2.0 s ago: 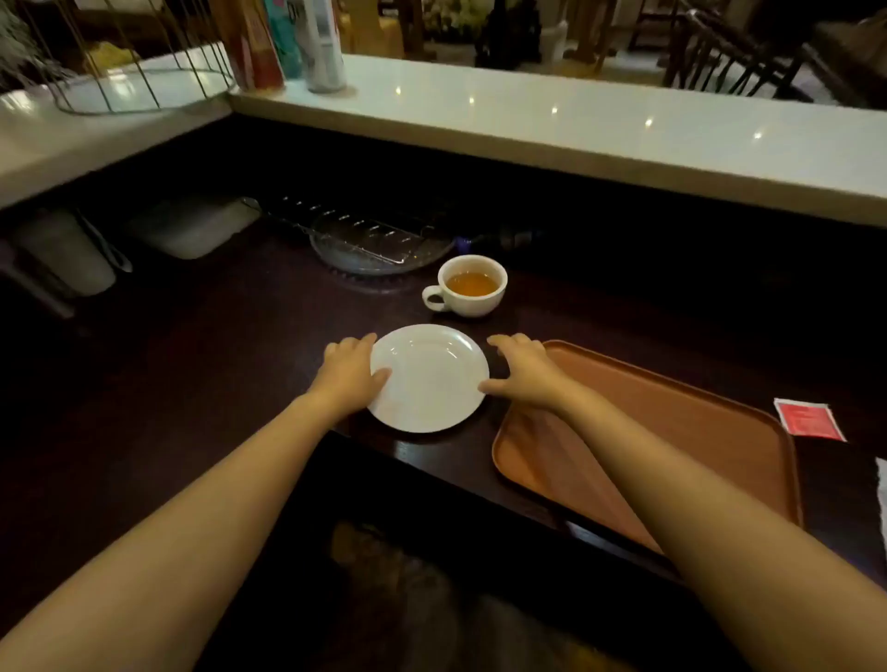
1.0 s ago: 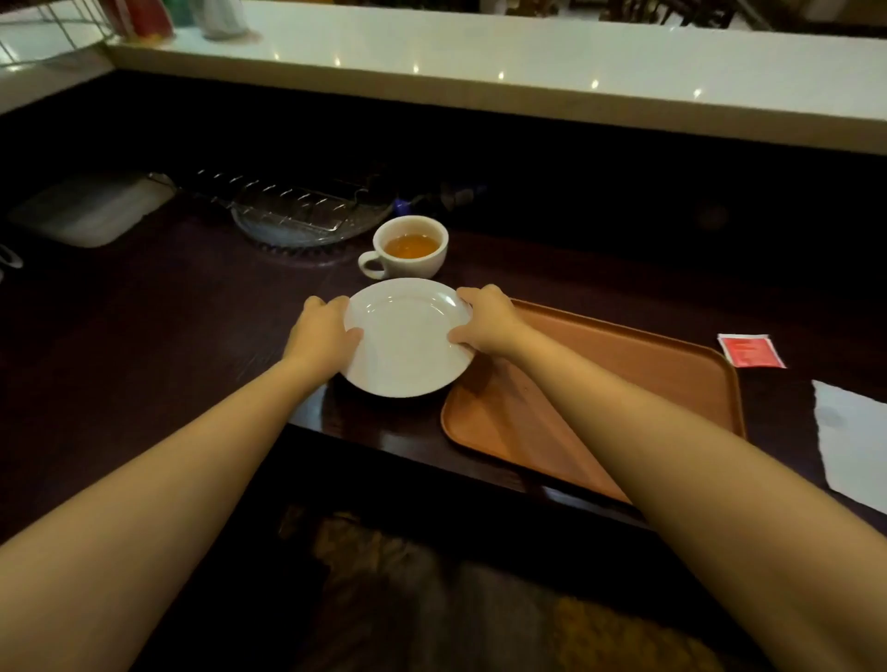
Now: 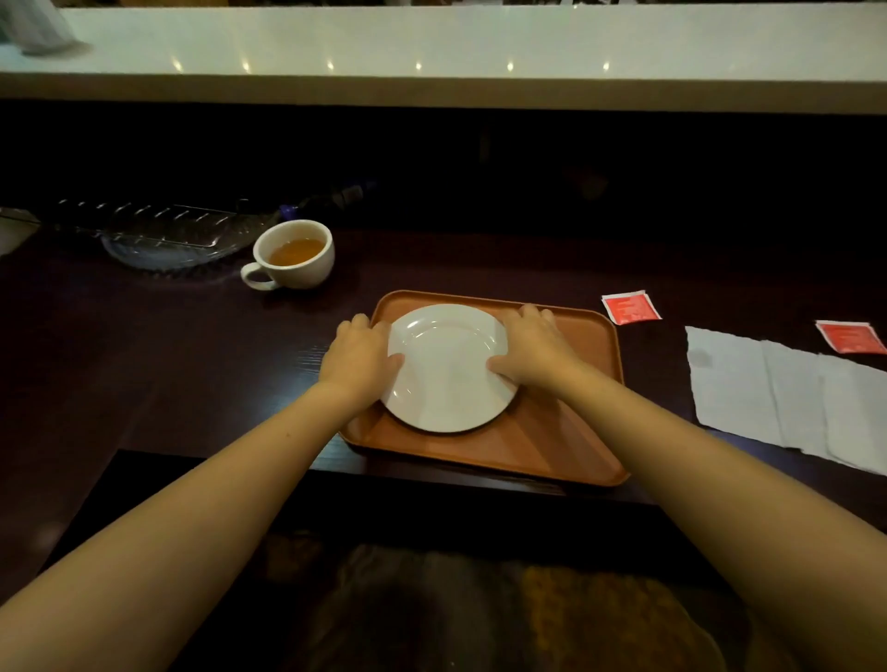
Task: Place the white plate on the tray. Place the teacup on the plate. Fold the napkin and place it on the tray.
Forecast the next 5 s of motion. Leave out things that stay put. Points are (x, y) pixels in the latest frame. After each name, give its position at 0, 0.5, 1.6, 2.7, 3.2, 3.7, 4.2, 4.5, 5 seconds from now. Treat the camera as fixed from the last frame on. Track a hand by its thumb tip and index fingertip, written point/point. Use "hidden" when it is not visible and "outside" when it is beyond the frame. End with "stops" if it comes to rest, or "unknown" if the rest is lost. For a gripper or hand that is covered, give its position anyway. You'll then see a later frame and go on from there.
white teacup with tea: (294, 255) (294, 255) (309, 261) (444, 335) (432, 340) stops
white paper napkin: (848, 409) (848, 409) (848, 409) (848, 409) (848, 409) (848, 409) (848, 409) (851, 428) (853, 422)
left hand: (401, 348)/(384, 324) (291, 303)/(229, 276) (301, 296)/(276, 246) (436, 382)/(413, 312) (470, 323)/(427, 230) (772, 311)/(734, 230) outside outside outside
right hand: (487, 357)/(499, 308) (377, 294)/(396, 241) (315, 291)/(323, 238) (451, 380)/(459, 308) (506, 359)/(523, 287) (799, 348)/(824, 287) outside outside outside

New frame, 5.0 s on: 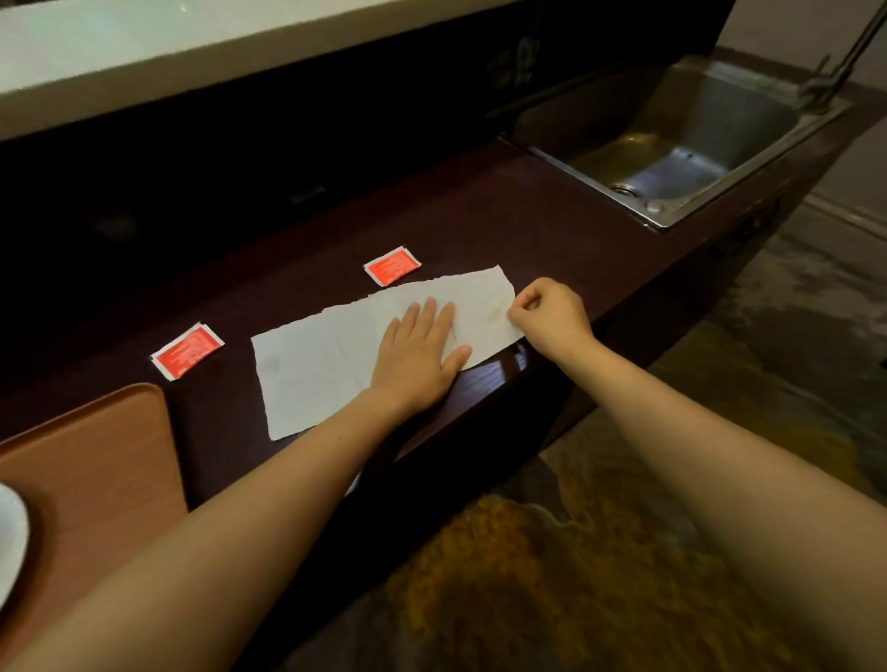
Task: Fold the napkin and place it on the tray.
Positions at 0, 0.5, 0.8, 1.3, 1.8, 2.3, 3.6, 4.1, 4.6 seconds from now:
white paper napkin: (446, 326) (414, 341) (418, 338) (419, 338) (286, 245) (127, 451) (88, 474) stops
white paper napkin: (312, 371) (312, 371) (312, 371) (312, 371) (312, 371) (312, 371) (312, 371) (355, 371) (348, 372)
left hand: (464, 342)/(448, 300) (361, 292)/(347, 255) (405, 330)/(408, 296) (404, 321)/(415, 254) (225, 234)/(231, 227) (62, 487)/(29, 445) (251, 379)/(251, 339) (337, 385)/(319, 347) (332, 384)/(318, 347)
right hand: (521, 307)/(514, 309) (398, 326)/(404, 321) (442, 332)/(454, 322) (433, 307)/(424, 300) (297, 200)/(295, 195) (94, 402)/(107, 384) (307, 350)/(309, 315) (403, 333)/(412, 326) (366, 316)/(361, 299)

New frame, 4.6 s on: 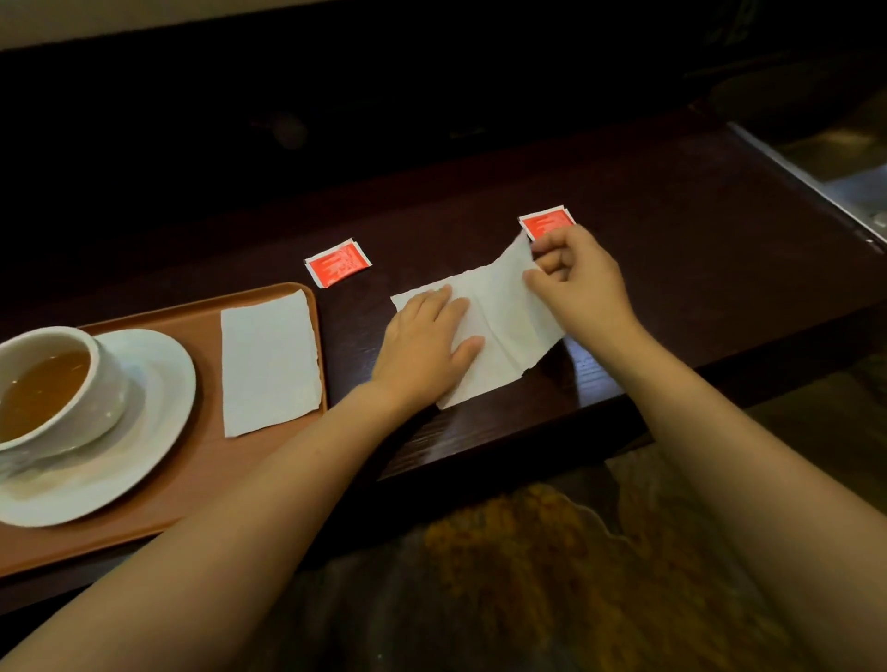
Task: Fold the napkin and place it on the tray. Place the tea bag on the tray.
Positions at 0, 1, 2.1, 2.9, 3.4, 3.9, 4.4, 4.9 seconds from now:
white paper napkin: (488, 324) (468, 355) (270, 363) stops
red tea bag packet: (547, 223) (547, 223) (547, 223) (547, 223) (554, 226) (529, 235) (358, 245) (339, 261)
left hand: (474, 331)/(463, 291) (457, 307)/(468, 299) (237, 394)/(203, 343) (408, 327)/(404, 275) (561, 246)/(541, 188) (537, 239)/(527, 194) (367, 255)/(352, 223) (345, 279)/(329, 250)
right hand: (531, 270)/(532, 251) (492, 319)/(496, 318) (271, 296)/(275, 287) (488, 280)/(500, 252) (571, 237)/(572, 213) (536, 246)/(525, 203) (370, 257)/(352, 223) (350, 271)/(333, 241)

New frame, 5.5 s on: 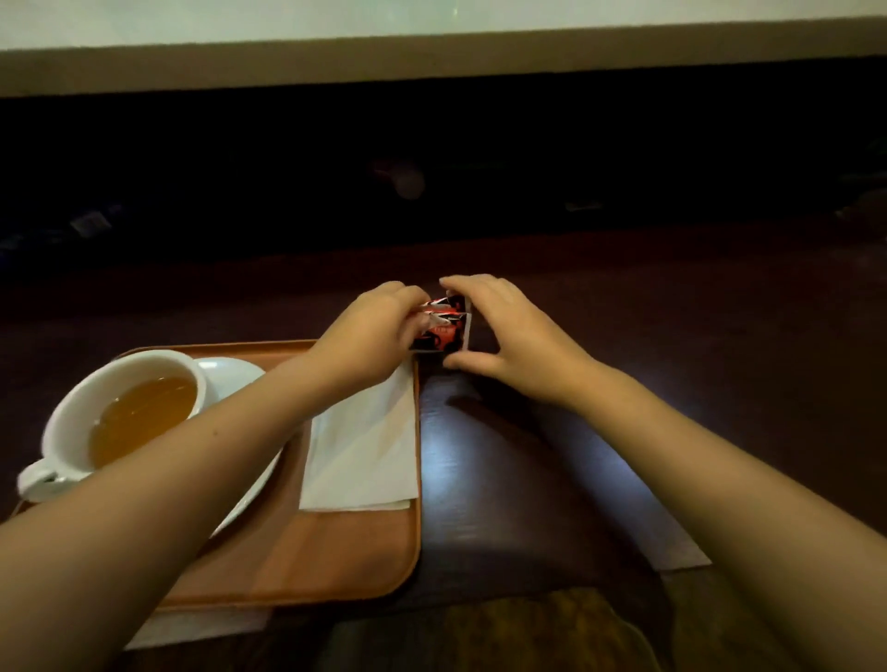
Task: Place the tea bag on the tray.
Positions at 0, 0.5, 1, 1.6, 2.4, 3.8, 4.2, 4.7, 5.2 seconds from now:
white plate: (215, 430) (215, 430) (215, 430) (215, 430) (215, 430) (215, 430) (215, 430) (215, 430) (217, 457)
white paper napkin: (363, 443) (363, 443) (363, 443) (363, 443) (358, 410) (354, 419) stops
red tea bag packet: (441, 324) (365, 418) (356, 524) (359, 536) (359, 536) (331, 545) (321, 564) (232, 621) (232, 621)
red tea bag packet: (441, 328) (362, 423) (354, 529) (359, 539) (359, 539) (332, 548) (322, 565) (233, 622) (233, 622)
left hand: (431, 312)/(430, 299) (343, 391)/(364, 372) (347, 511)/(343, 463) (300, 483)/(311, 443) (336, 424)/(346, 389) (329, 548)/(331, 470) (320, 555)/(321, 492) (48, 529)/outside (56, 494)/(55, 422)
right hand: (443, 359)/(440, 284) (375, 455)/(366, 370) (354, 561)/(353, 485) (387, 504)/(390, 442) (382, 430)/(377, 384) (356, 564)/(345, 497) (365, 537)/(344, 495) (217, 432)/(219, 370) (168, 458)/(159, 397)

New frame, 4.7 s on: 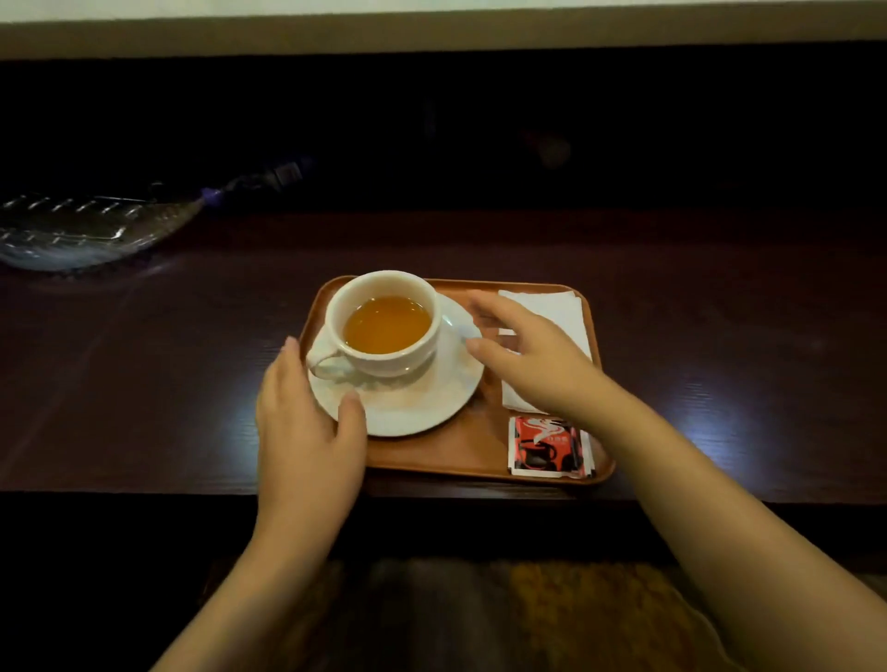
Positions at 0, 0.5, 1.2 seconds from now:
left hand: (350, 389)/(300, 329) (337, 370)/(332, 316) (336, 364)/(346, 325)
right hand: (465, 334)/(457, 288) (427, 350)/(429, 299) (447, 378)/(467, 337)

